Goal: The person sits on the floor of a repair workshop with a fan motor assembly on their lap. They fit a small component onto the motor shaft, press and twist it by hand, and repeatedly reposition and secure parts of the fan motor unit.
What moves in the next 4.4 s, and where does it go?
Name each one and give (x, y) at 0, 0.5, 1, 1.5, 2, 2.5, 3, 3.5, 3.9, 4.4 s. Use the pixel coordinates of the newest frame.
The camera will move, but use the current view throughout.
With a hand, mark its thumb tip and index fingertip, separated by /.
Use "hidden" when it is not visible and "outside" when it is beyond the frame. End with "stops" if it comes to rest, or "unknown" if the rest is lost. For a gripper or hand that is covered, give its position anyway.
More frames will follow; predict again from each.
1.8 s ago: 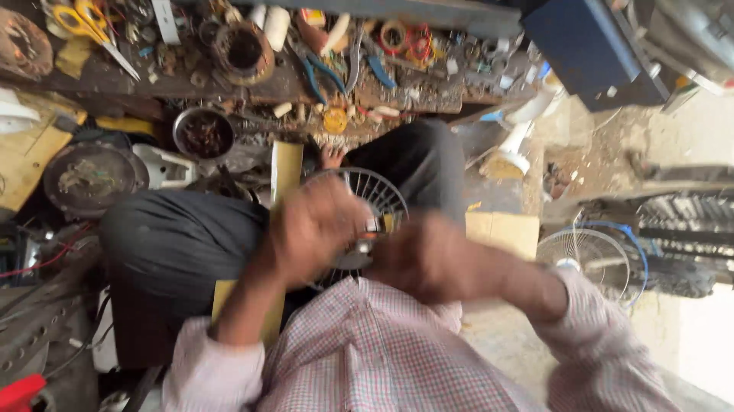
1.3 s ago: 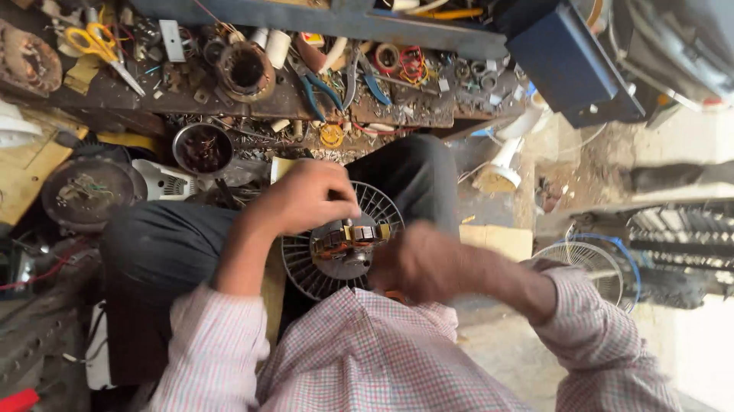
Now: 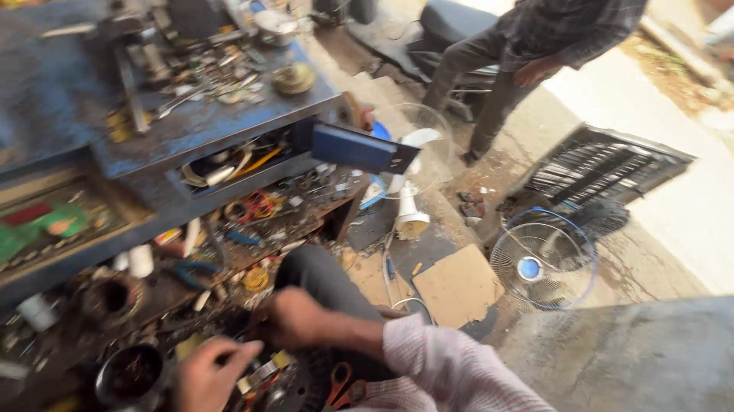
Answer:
fan motor assembly with round grille: (266, 378) (282, 382) (292, 377) (297, 369) (300, 367) (274, 380) (281, 378) (291, 377) (295, 371) (298, 369)
left hand: (264, 334)/(242, 341) (259, 348)/(259, 349) (304, 331)/(292, 326) (275, 343)/(265, 350) (300, 386)/(296, 394) (304, 405)/(297, 393) (284, 345)/(281, 341) (305, 334)/(290, 330) (253, 365)/(248, 378) (296, 389)/(291, 408)
right hand: (250, 335)/(246, 329) (356, 408)/(353, 401) (335, 316)/(331, 312) (304, 296)/(300, 295) (296, 325)/(288, 322) (322, 376)/(310, 371) (342, 406)/(332, 402) (355, 363)/(342, 356) (298, 310)/(294, 306) (297, 337)/(291, 332)

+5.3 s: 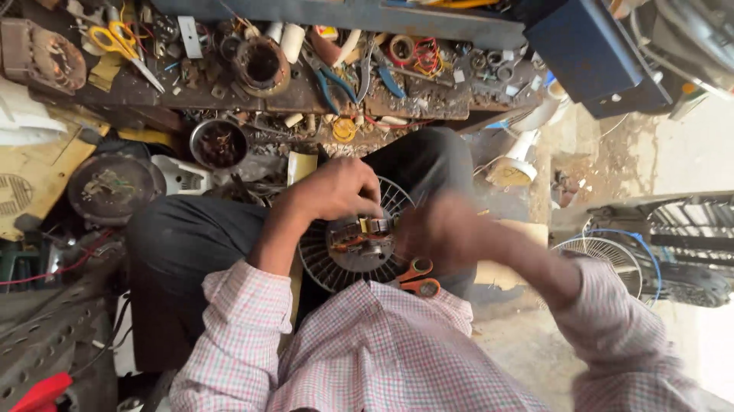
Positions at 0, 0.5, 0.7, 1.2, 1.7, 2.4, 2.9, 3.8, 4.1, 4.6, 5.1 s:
fan motor assembly with round grille: (360, 236) (368, 237) (365, 235) (363, 234) (370, 233) (356, 228) (364, 237) (371, 234) (360, 236) (361, 237) (375, 237)
left hand: (390, 207)/(380, 197) (399, 198)/(383, 185) (374, 199)/(370, 196) (396, 202)/(386, 190) (379, 252)/(372, 245) (370, 266)/(377, 253) (386, 204)/(383, 195) (348, 233)/(336, 239) (378, 212)/(375, 204) (390, 207)/(375, 195) (365, 204)/(355, 208)
right hand: (413, 258)/(407, 254) (410, 194)/(409, 189) (400, 287)/(394, 280) (427, 213)/(424, 211) (391, 202)/(394, 192) (402, 273)/(394, 259) (403, 278)/(409, 271) (385, 197)/(382, 194) (405, 270)/(408, 263) (412, 206)/(408, 201) (398, 182)/(398, 177)

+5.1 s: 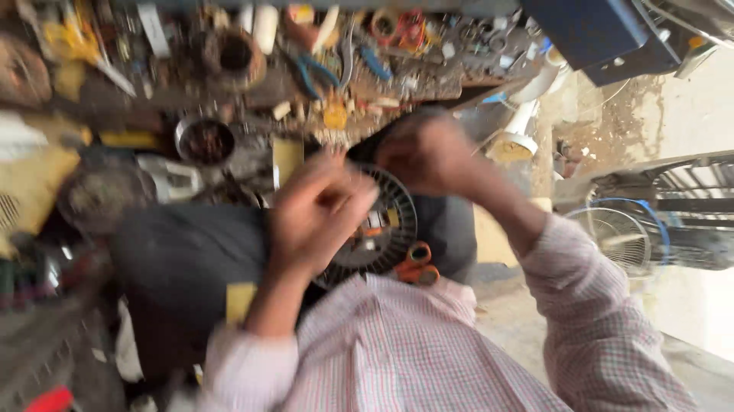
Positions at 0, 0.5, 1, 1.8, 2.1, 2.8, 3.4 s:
fan motor assembly with round grille: (372, 229) (367, 227) (348, 221) (362, 228) (358, 229) (347, 220) (349, 216)
left hand: (357, 197)/(348, 202) (358, 253)/(349, 252) (374, 264)/(374, 254) (335, 205)/(329, 210) (374, 200)/(369, 194) (368, 261)/(369, 248) (370, 248)/(366, 244)
right hand: (391, 170)/(391, 165) (366, 191)/(361, 186) (382, 252)/(379, 245) (384, 171)/(380, 167) (398, 264)/(409, 262) (405, 267)/(388, 255) (415, 269)/(391, 251)

